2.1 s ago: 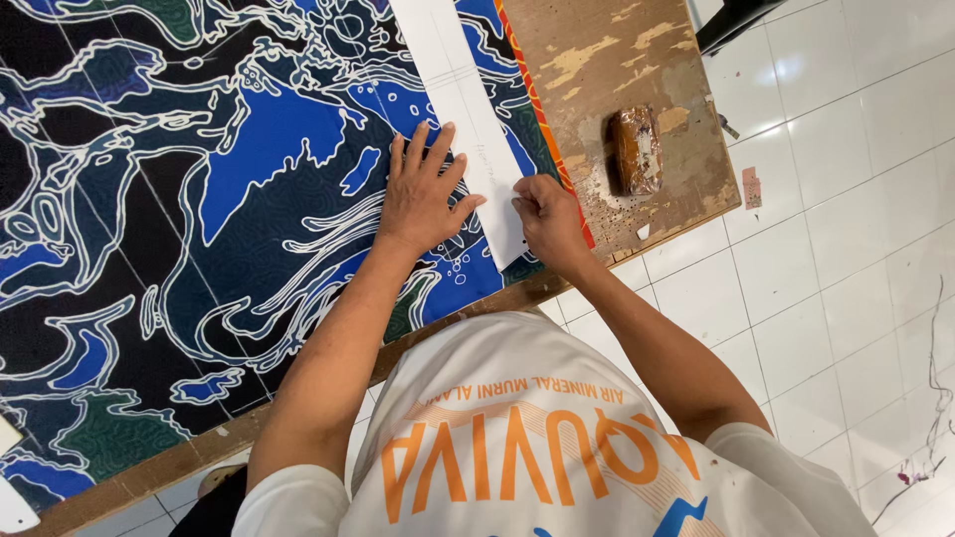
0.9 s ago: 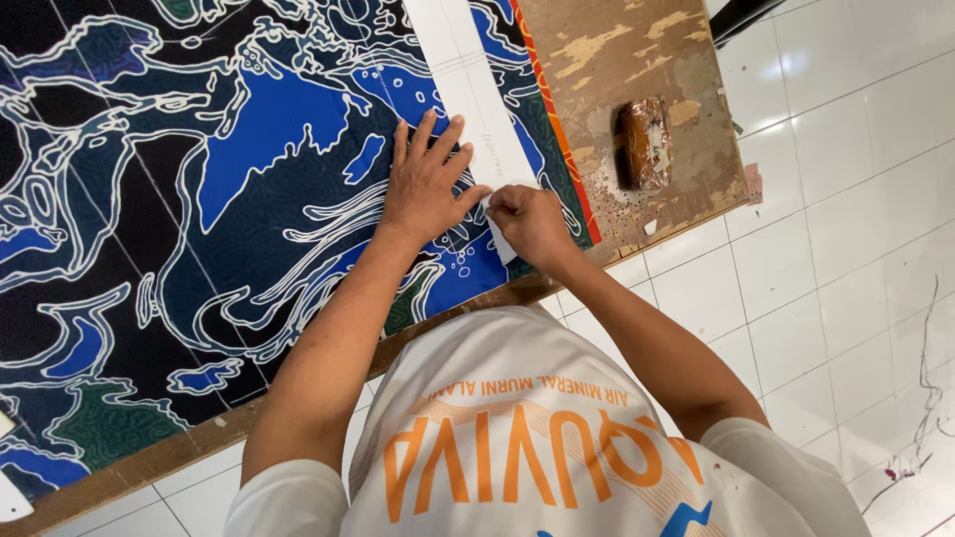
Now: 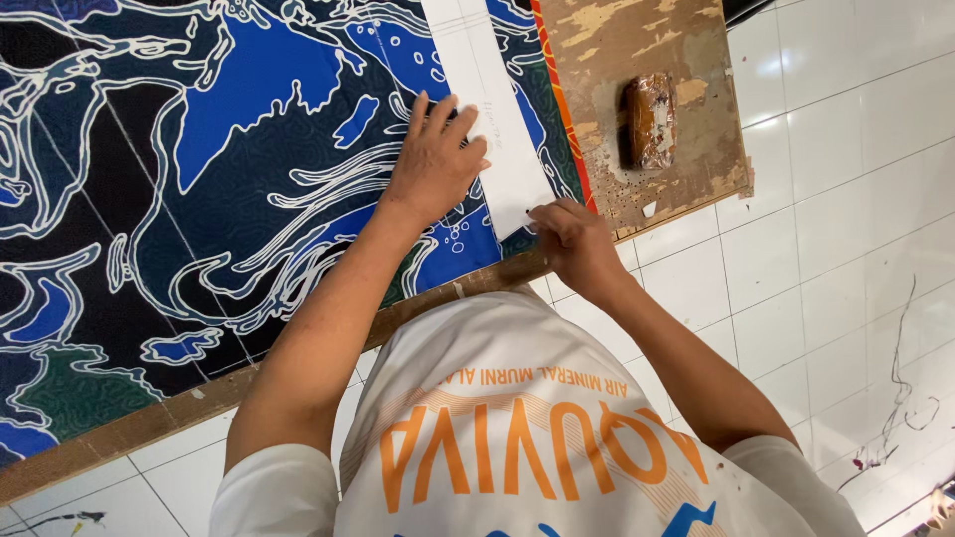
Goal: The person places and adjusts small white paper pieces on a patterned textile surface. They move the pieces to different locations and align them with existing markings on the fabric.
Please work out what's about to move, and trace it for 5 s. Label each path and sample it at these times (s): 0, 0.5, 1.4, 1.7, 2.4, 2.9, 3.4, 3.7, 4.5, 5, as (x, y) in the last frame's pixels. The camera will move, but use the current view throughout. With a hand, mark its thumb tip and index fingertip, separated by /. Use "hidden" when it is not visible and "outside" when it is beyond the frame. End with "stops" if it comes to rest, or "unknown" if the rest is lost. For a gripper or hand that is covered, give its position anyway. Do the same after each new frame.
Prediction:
small white tailor's chalk: (530, 215) (543, 207) (566, 193) (567, 190) (570, 182) (572, 176) (533, 148) (535, 149) (511, 133) hidden
left hand: (483, 166)/(480, 146) (491, 219)/(484, 145) (504, 228)/(513, 182) (510, 232)/(510, 192) (511, 244)/(504, 198) (521, 224)/(507, 206) (524, 211)/(528, 172) (522, 213)/(531, 171) (517, 201)/(508, 174) (519, 184)/(512, 168)
right hand: (542, 235)/(529, 224) (510, 255)/(501, 245) (583, 203)/(569, 196) (542, 237)/(528, 220) (553, 224)/(531, 213) (584, 177)/(576, 171) (539, 145)/(538, 142) (544, 153)/(544, 156) (519, 139)/(507, 133) (477, 162)/(448, 162)

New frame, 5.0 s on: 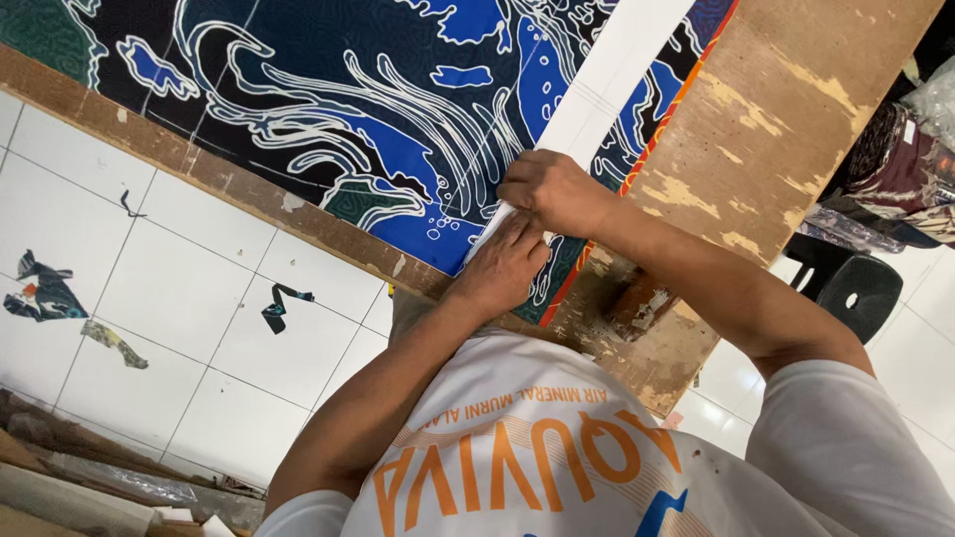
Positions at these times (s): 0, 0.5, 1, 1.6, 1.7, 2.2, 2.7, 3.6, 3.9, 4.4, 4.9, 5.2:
small white tailor's chalk: hidden hidden hidden hidden hidden hidden (623, 38) hidden hidden hidden hidden outside
left hand: (531, 264)/(538, 248) (534, 264)/(538, 256) (532, 246)/(542, 226) (589, 149)/(602, 114) (588, 150)/(601, 115) (586, 144)/(597, 119) (596, 139)/(600, 122) (612, 112)/(607, 108) (612, 103)/(619, 91) (614, 99)/(628, 71) (620, 97)/(632, 69) (656, 22)/outside
right hand: (523, 219)/(506, 198) (545, 184)/(526, 167) (592, 78)/(567, 61) (593, 109)/(575, 79) (592, 106)/(576, 81) (638, 18)/outside (626, 43)/(622, 40) (623, 27)/(612, 1) (625, 36)/(609, 6) outside outside outside

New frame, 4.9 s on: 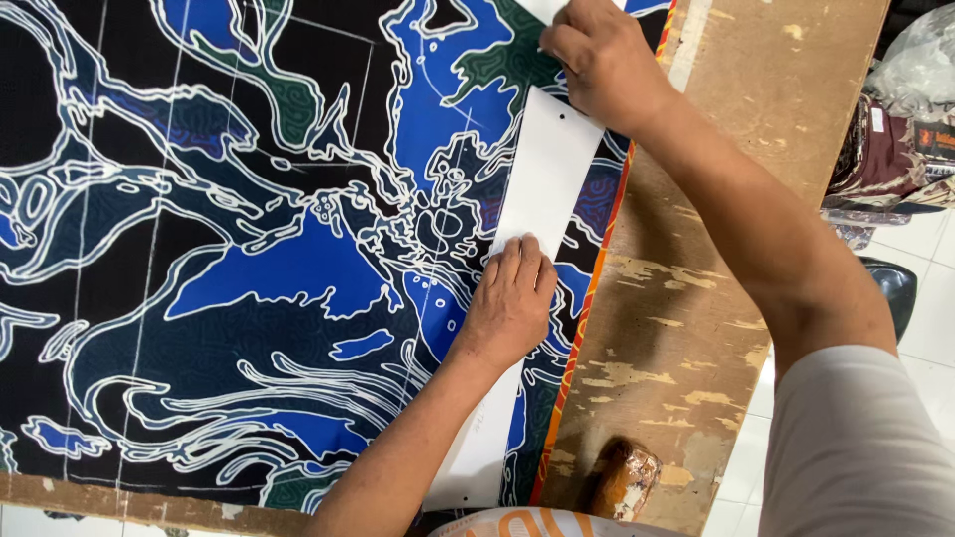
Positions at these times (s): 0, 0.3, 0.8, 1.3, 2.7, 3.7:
small white tailor's chalk: hidden (552, 79) (544, 87) hidden (600, 144) (548, 248)
left hand: (537, 283)/(542, 254) (550, 208)/(559, 172) (562, 170)/(558, 128) (557, 177)/(565, 133) (540, 224)/(579, 151) (482, 408)/(497, 358)
right hand: (569, 54)/(552, 46) (566, 75)/(560, 66) (555, 93)/(552, 80) (661, 166)/(662, 154) (603, 168)/(594, 168) (552, 260)/(550, 256)

